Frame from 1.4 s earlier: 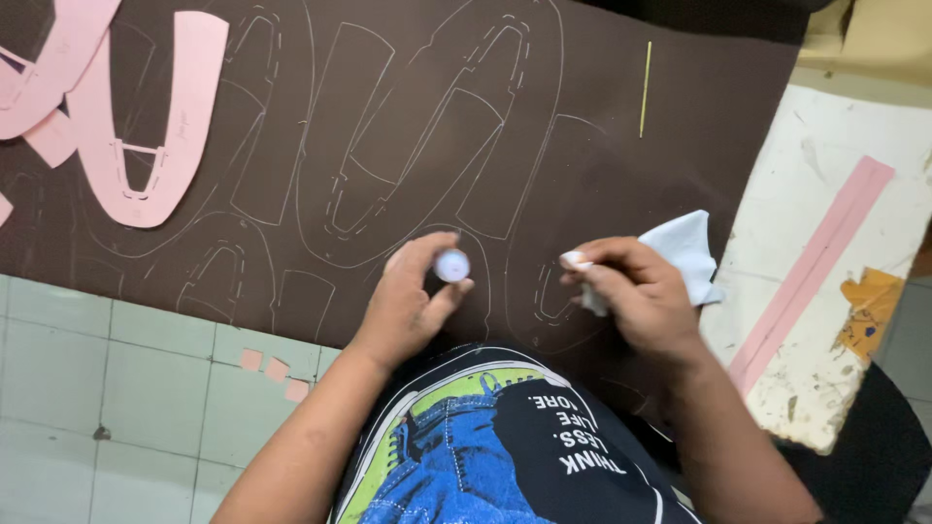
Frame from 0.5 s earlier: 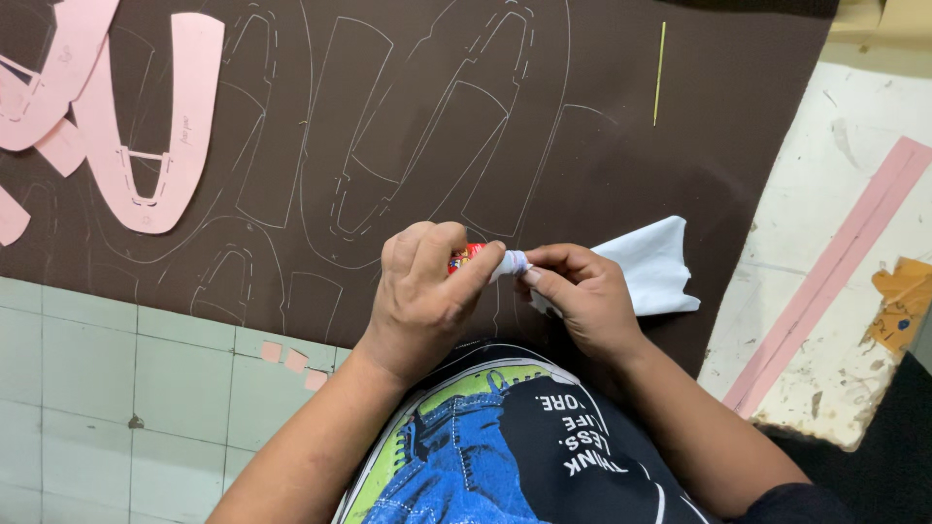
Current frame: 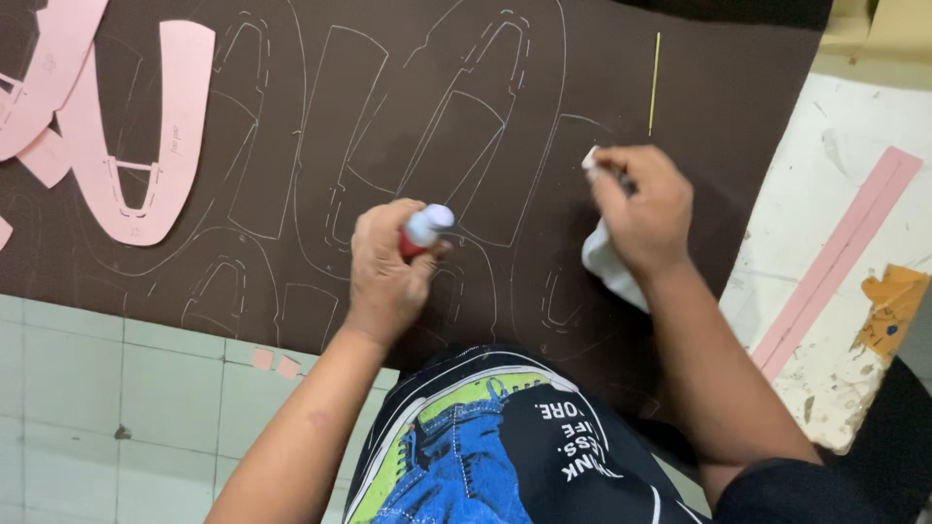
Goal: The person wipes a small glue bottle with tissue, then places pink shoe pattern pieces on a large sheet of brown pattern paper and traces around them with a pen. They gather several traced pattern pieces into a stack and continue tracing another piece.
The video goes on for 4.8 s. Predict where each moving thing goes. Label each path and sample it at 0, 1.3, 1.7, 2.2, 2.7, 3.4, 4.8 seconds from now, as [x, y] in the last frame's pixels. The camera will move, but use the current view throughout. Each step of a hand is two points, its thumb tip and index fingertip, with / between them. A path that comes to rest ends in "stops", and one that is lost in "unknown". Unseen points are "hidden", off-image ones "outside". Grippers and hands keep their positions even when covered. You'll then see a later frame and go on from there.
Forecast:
small glue bottle with red label: [421, 231] [360, 212] [360, 213] [363, 212] [364, 214] [369, 240] outside
white tissue cloth: [610, 262] [604, 214] [594, 211] [597, 208] [635, 204] [597, 290] [617, 487]
left hand: [442, 246]/[417, 208] [392, 220]/[346, 190] [392, 220]/[348, 189] [395, 221]/[349, 189] [395, 222]/[350, 192] [392, 242]/[353, 221] outside/[550, 514]
right hand: [597, 176]/[597, 160] [582, 117]/[584, 115] [549, 112]/[548, 105] [545, 105]/[548, 100] [525, 191]/[527, 180] [491, 294]/[494, 288] [569, 494]/[576, 479]

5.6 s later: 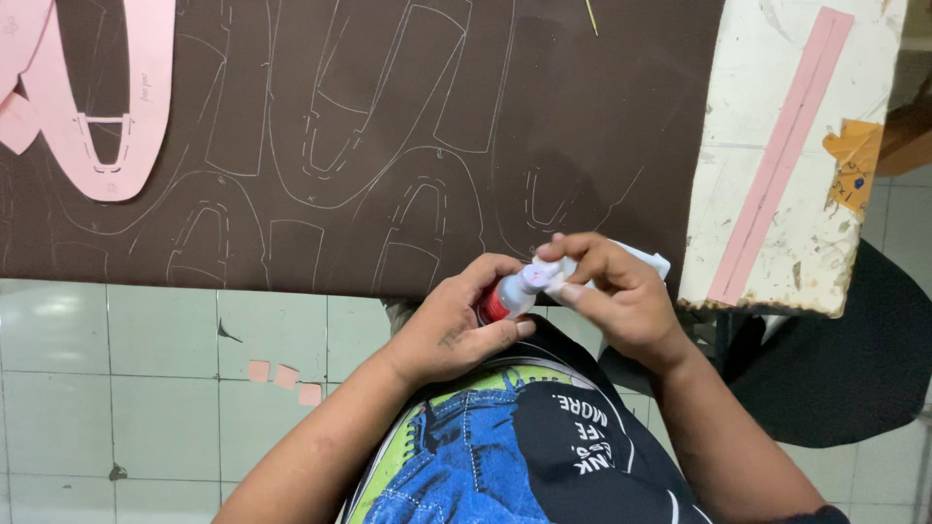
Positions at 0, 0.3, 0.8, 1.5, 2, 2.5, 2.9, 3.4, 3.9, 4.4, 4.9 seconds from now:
small glue bottle with red label: [511, 294] [506, 283] [521, 278] [469, 262] [457, 265] [454, 265] stops
white tissue cloth: [629, 262] [642, 262] [634, 273] [617, 279] [602, 271] [628, 255] [629, 244] [624, 232] [623, 214] [622, 218] [631, 212]
left hand: [530, 330]/[527, 276] [515, 311]/[514, 257] [508, 297]/[533, 256] [485, 280]/[475, 247] [474, 282]/[461, 247] [469, 282]/[456, 245] [468, 283]/[453, 245] stops
right hand: [566, 292]/[570, 291] [566, 279]/[558, 261] [560, 280]/[547, 270] [596, 220]/[594, 212] [559, 213]/[565, 209] [550, 226]/[550, 222] [532, 215]/[537, 210] [519, 204]/[525, 196] [512, 176]/[520, 171] [518, 191]/[522, 183] [522, 173]/[529, 169]

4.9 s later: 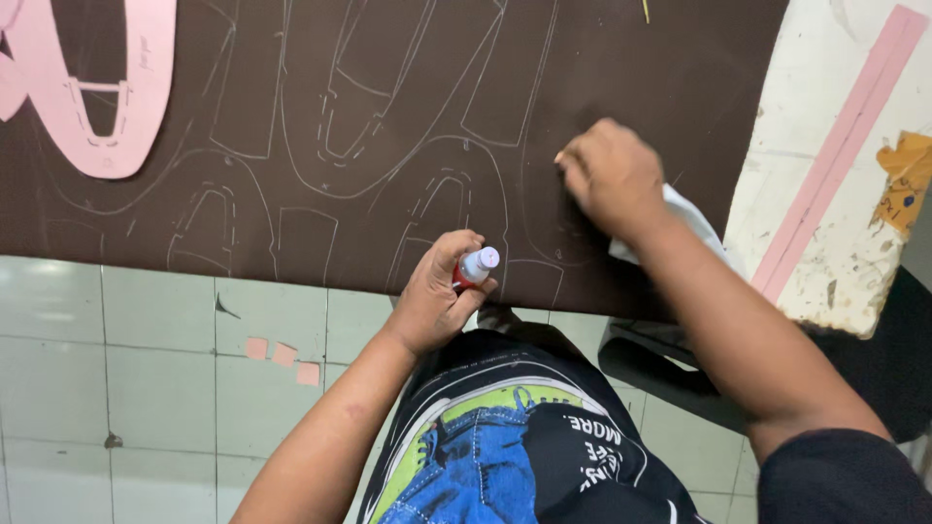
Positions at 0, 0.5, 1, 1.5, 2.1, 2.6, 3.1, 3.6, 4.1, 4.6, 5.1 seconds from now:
small glue bottle with red label: [473, 268] [474, 268] [501, 272] [536, 282] [479, 268] [432, 249] stops
white tissue cloth: [684, 223] [673, 231] [703, 272] [690, 295] [617, 297] [673, 296] [614, 284] [631, 291] [663, 285] [659, 288] [654, 288]
left hand: [491, 285]/[477, 244] [493, 288]/[478, 247] [509, 295]/[502, 254] [525, 301]/[549, 259] [468, 291]/[490, 254] [442, 270]/[440, 229] stops
right hand: [561, 169]/[569, 165] [571, 173]/[578, 170] [592, 256]/[583, 245] [577, 285]/[566, 268] [551, 325]/[546, 314] [596, 242]/[603, 234] [606, 217]/[616, 219] [630, 196]/[638, 193] [590, 242]/[597, 238] [585, 238]/[590, 235] [578, 231]/[584, 227]

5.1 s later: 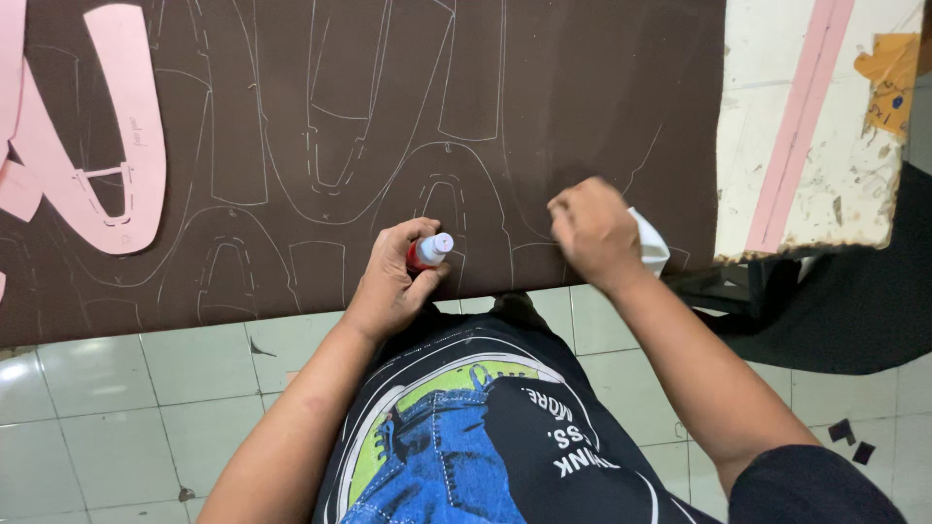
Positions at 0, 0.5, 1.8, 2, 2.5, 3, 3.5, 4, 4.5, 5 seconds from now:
small glue bottle with red label: [428, 252] [428, 252] [432, 246] [438, 247] [468, 281] [487, 328] [511, 373] [495, 323] [524, 291] [531, 293]
white tissue cloth: [650, 243] [653, 237] [654, 187] [638, 229] [646, 229] [649, 268] [598, 323] [681, 317] [707, 255] [707, 257]
left hand: [441, 271]/[430, 232] [441, 270]/[428, 230] [448, 264]/[432, 226] [451, 266]/[435, 226] [490, 292]/[469, 260] [499, 345]/[486, 307] [506, 390]/[522, 370] [521, 339]/[497, 303] [548, 303]/[521, 268] [556, 304]/[527, 262]
right hand: [563, 203]/[568, 198] [552, 192]/[558, 188] [538, 150]/[545, 145] [560, 176]/[565, 170] [560, 170]/[567, 163] [596, 297]/[591, 289] [554, 344]/[543, 338] [643, 262]/[642, 254] [597, 240]/[601, 231] [600, 233]/[600, 224]

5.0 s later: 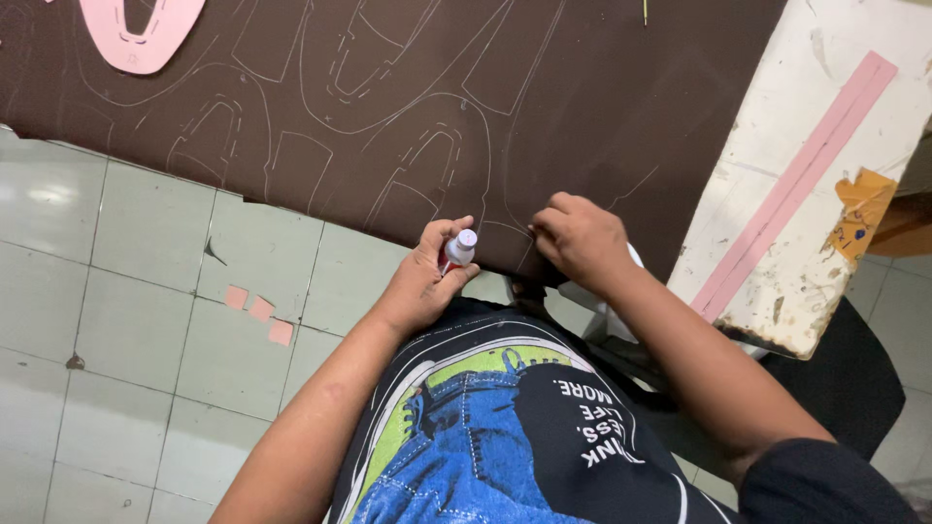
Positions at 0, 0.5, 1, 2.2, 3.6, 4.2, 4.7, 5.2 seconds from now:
small glue bottle with red label: [457, 252] [484, 259] [495, 261] [575, 235] [539, 228] [539, 220] [537, 219] [532, 224]
white tissue cloth: [616, 282] [614, 285] [624, 273] [626, 286] [655, 262] [688, 229] [699, 221] [699, 222]
left hand: [475, 269]/[465, 224] [497, 280]/[492, 238] [509, 283]/[511, 237] [568, 257]/[588, 220] [550, 249]/[542, 215] [553, 242]/[543, 206] [553, 242]/[542, 207] [548, 246]/[538, 211]
right hand: [538, 228]/[542, 220] [614, 185]/[623, 185] [582, 227]/[581, 222] [613, 237]/[600, 230] [660, 168]/[663, 171] [691, 136]/[684, 139] [644, 178]/[641, 185] [619, 196]/[619, 195]

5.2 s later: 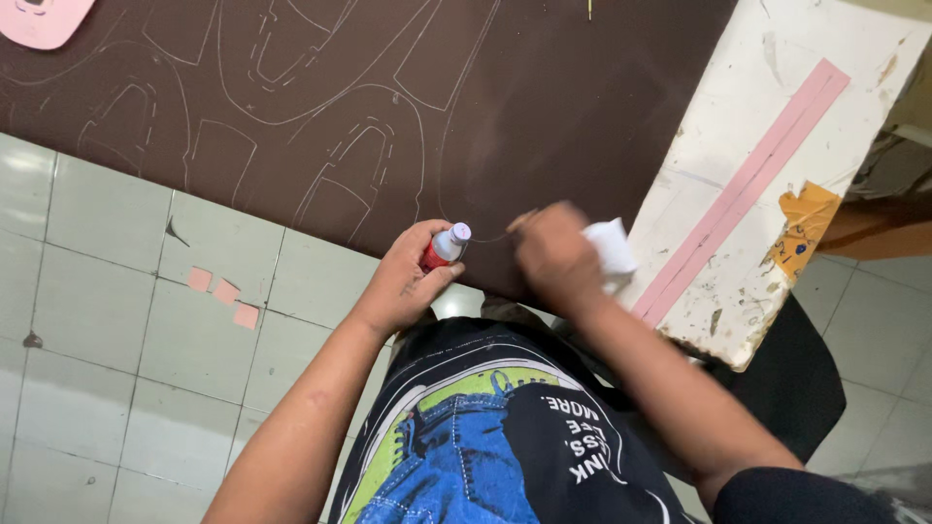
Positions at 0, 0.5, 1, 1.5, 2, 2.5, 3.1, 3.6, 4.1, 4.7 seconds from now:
small glue bottle with red label: [444, 246] [436, 253] [435, 252] [447, 256] [485, 258] [449, 263] [453, 251] [456, 248] [453, 249] [446, 256]
white tissue cloth: [609, 253] [614, 257] [590, 265] [621, 229] [588, 253] [807, 212] [797, 179] [780, 172] [657, 186] [632, 196]
left hand: [459, 270]/[452, 233] [449, 275]/[446, 238] [449, 274]/[447, 239] [457, 280]/[456, 238] [471, 275]/[497, 243] [466, 279]/[460, 246] [472, 268]/[462, 235] [475, 263]/[463, 232] [470, 265]/[461, 234] [465, 270]/[456, 238]
right hand: [534, 221]/[533, 221] [521, 227]/[523, 230] [502, 244]/[503, 245] [571, 237]/[564, 222] [519, 271]/[510, 260] [835, 165]/[837, 154] [687, 98]/[689, 98] [664, 113]/[653, 114] [527, 239]/[522, 232] [502, 240]/[496, 234]

